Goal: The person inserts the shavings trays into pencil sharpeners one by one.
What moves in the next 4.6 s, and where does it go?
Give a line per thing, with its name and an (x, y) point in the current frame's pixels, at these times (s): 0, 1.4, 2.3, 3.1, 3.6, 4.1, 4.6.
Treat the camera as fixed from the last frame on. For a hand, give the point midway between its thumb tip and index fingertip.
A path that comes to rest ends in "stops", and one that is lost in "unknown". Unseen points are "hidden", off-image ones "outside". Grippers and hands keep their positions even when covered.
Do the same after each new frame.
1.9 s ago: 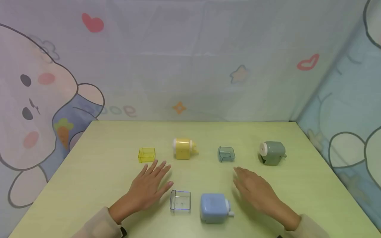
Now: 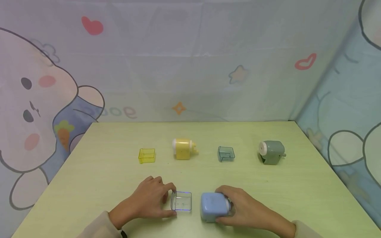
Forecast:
clear bluish shavings tray: (182, 202) (188, 204) (192, 205) (193, 205) (194, 208) stops
left hand: (182, 196) (188, 199) (191, 200) (193, 200) (194, 203) (198, 203) (199, 204)

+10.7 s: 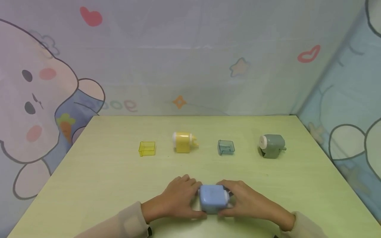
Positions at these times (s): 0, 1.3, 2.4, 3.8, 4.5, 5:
left hand: (208, 195) (208, 171) (216, 163) (218, 152) (220, 147) (223, 146)
right hand: (219, 194) (245, 180) (263, 173) (279, 160) (280, 144) (273, 139)

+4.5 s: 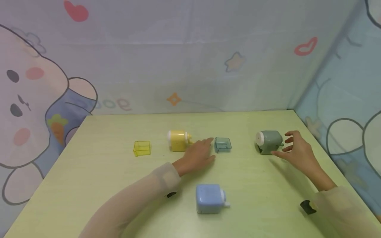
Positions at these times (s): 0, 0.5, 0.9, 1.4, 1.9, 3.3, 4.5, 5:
transparent teal shavings tray: (223, 145) (223, 145) (223, 144) (223, 144) (227, 145) (239, 145) (248, 145) (251, 146)
left hand: (217, 145) (220, 143) (221, 142) (221, 142) (224, 143) (236, 145) (243, 146) (246, 145)
right hand: (277, 141) (270, 135) stops

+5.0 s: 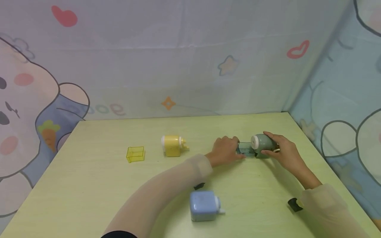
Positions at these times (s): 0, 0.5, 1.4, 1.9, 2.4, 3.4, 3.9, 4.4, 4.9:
transparent teal shavings tray: (246, 149) (247, 149) (249, 149) (250, 149) (252, 149) (253, 150) stops
left hand: (241, 148) (243, 148) (247, 147) (249, 148) (251, 149) stops

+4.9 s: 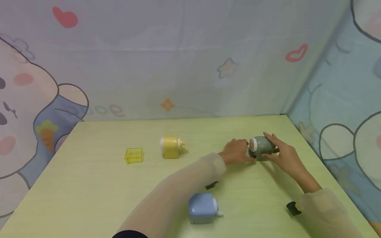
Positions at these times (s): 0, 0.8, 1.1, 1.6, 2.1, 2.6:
left hand: (252, 152) (241, 154) (237, 155) (232, 160) (227, 163) (217, 164)
right hand: (263, 142) (267, 154) (259, 158) (249, 161) (239, 160) (228, 158)

